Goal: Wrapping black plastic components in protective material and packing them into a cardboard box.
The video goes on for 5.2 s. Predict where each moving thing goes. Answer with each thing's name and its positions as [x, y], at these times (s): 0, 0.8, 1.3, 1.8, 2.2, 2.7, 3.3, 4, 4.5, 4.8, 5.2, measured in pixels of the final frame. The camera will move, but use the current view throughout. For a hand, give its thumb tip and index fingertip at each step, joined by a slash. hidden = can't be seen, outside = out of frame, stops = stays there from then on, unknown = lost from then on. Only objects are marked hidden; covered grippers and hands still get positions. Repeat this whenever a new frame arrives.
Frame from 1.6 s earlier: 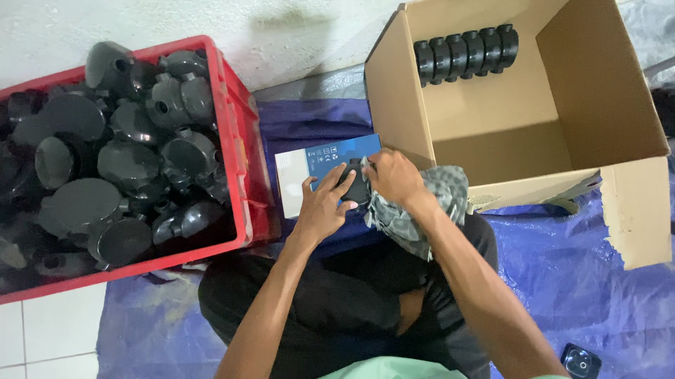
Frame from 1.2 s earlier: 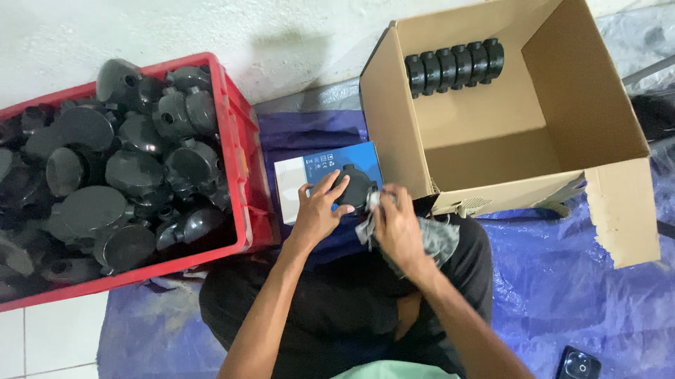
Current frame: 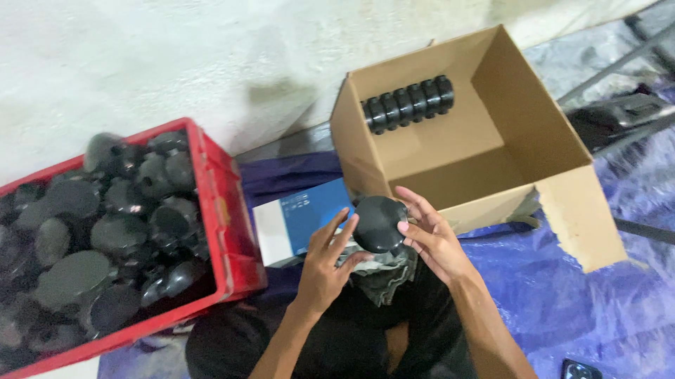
black round plastic junction box: [380, 223] [453, 152] [470, 135] [473, 85] [457, 89] [457, 88] [479, 80] stops
black round plastic junction box: hidden hidden hidden hidden hidden hidden hidden hidden [182, 273] [205, 272] [195, 264]
left hand: [370, 253]/[358, 216] [470, 172]/[471, 130] [481, 143]/[480, 95] [477, 98]/[477, 53] [461, 96]/[453, 69] [456, 100]/[454, 69] [416, 175]/[414, 149] [279, 268]/[270, 247] [217, 290]/[210, 274] [216, 271]/[192, 260] [225, 281]/[215, 261]
right hand: [399, 226]/[398, 191] [489, 144]/[478, 125] [470, 131]/[475, 110] [470, 74]/[482, 73] [461, 79]/[468, 77] [457, 78]/[470, 75] [421, 166]/[426, 137] [290, 249]/[284, 216] [246, 286]/[238, 258] [217, 282]/[207, 262] [195, 258]/[214, 249]

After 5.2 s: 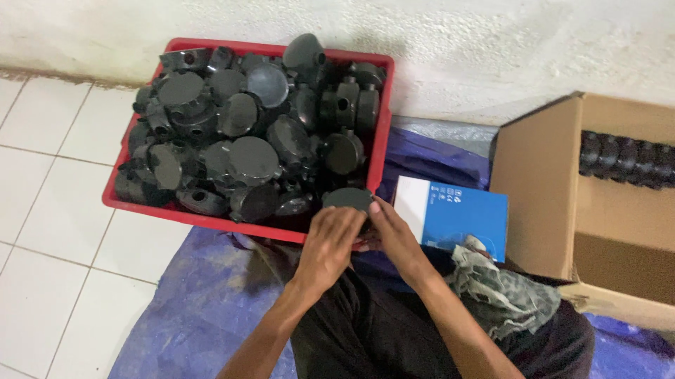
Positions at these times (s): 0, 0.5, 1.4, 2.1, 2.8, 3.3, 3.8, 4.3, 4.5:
black round plastic junction box: [347, 206] [436, 243] [441, 219] [441, 224] [439, 221] [444, 219] stops
grey patterned cloth: [500, 294] [500, 294] [506, 291] [512, 303] [442, 291] [452, 293] [469, 311] [470, 318] [477, 321]
left hand: [355, 235]/[365, 213] [442, 280]/[422, 220] [442, 244]/[423, 201] [440, 248]/[426, 203] [436, 247]/[423, 203] [441, 248]/[430, 209] [487, 291]/[489, 273] [495, 282]/[489, 264] [494, 279]/[489, 262]
right hand: [355, 203]/[354, 197] [448, 252]/[452, 237] [460, 278]/[495, 256] [490, 273]/[498, 254] [443, 265]/[458, 242] [458, 273]/[471, 260] [496, 287]/[516, 255] [486, 278]/[477, 251] [457, 315]/[491, 251]

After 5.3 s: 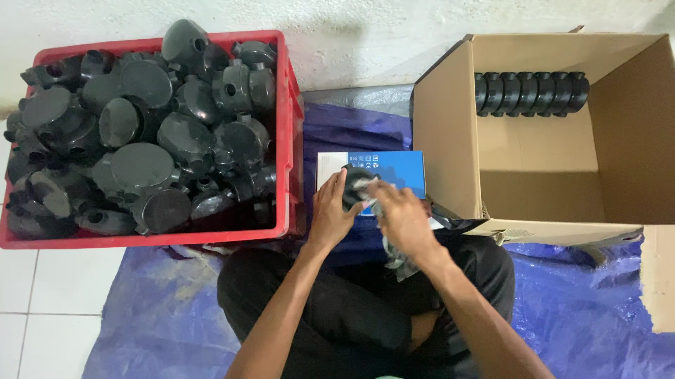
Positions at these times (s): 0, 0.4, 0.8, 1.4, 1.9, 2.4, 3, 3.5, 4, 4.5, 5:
grey patterned cloth: [401, 230] [405, 220] [404, 217] [399, 224] [401, 225] [401, 225] [401, 224] [404, 228] [407, 222] [417, 220] [404, 216]
right hand: [379, 214]/[370, 188] [380, 205]/[364, 184] [381, 200]/[363, 178] [374, 215]/[362, 185] [374, 222]/[365, 186] [376, 220]/[365, 185] [376, 217]/[365, 184] [381, 224]/[367, 191] [382, 211]/[364, 184] [391, 204]/[380, 175] [379, 202]/[365, 180]

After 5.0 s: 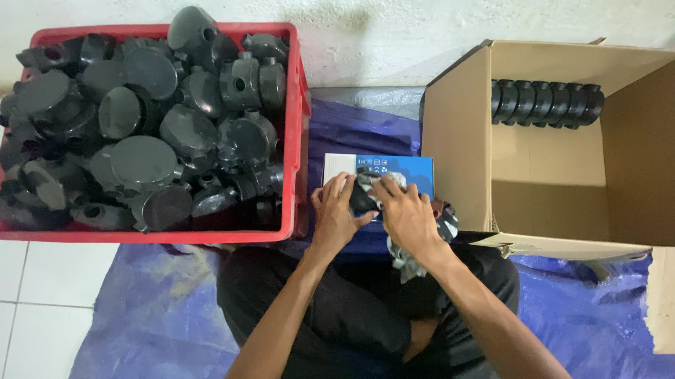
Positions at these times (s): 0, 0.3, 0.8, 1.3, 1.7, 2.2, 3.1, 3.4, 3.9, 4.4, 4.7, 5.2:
right hand: [389, 210]/[375, 187] [386, 218]/[362, 201] [385, 221]/[359, 206] [382, 212]/[357, 197] [393, 215]/[369, 194] [394, 215]/[369, 194] [396, 205]/[375, 180] [389, 223]/[366, 206] [389, 225]/[366, 212] [392, 209]/[372, 188] [393, 209]/[371, 187] [396, 223]/[371, 202]

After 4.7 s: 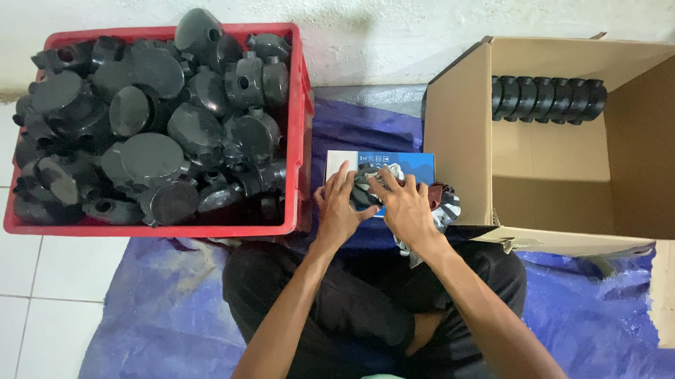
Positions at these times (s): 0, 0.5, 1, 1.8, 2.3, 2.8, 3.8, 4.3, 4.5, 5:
grey patterned cloth: [421, 212] [421, 220] [416, 219] [423, 223] [419, 216] [419, 203] [432, 228] [429, 231] [438, 227] [431, 231]
right hand: [393, 204]/[372, 183] [396, 218]/[372, 197] [386, 216]/[362, 204] [399, 218]/[371, 196] [391, 208]/[368, 188] [384, 189]/[366, 175] [408, 219]/[389, 197] [404, 220]/[383, 199] [414, 213]/[401, 184] [417, 210]/[412, 180]

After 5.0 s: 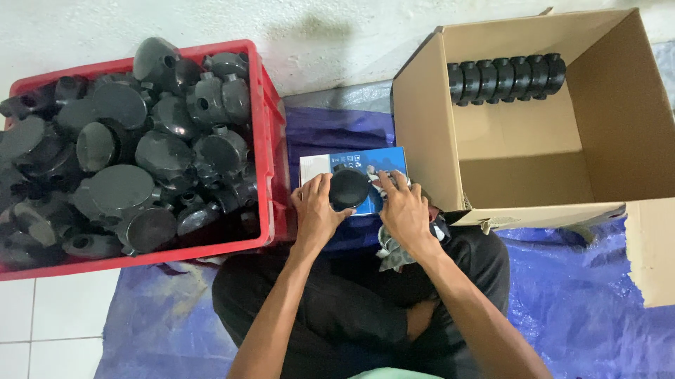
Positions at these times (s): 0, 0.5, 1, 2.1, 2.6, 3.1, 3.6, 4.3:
left hand: [350, 214]/[332, 175] [356, 209]/[349, 172] [354, 211]/[348, 174] [359, 216]/[358, 182] [346, 209]/[360, 185] stops
right hand: [390, 205]/[381, 176] [382, 200]/[370, 169] [383, 196]/[373, 166] [390, 208]/[377, 182] [383, 197]/[371, 172] [387, 202]/[376, 177] [392, 205]/[383, 178] [383, 201]/[369, 173]

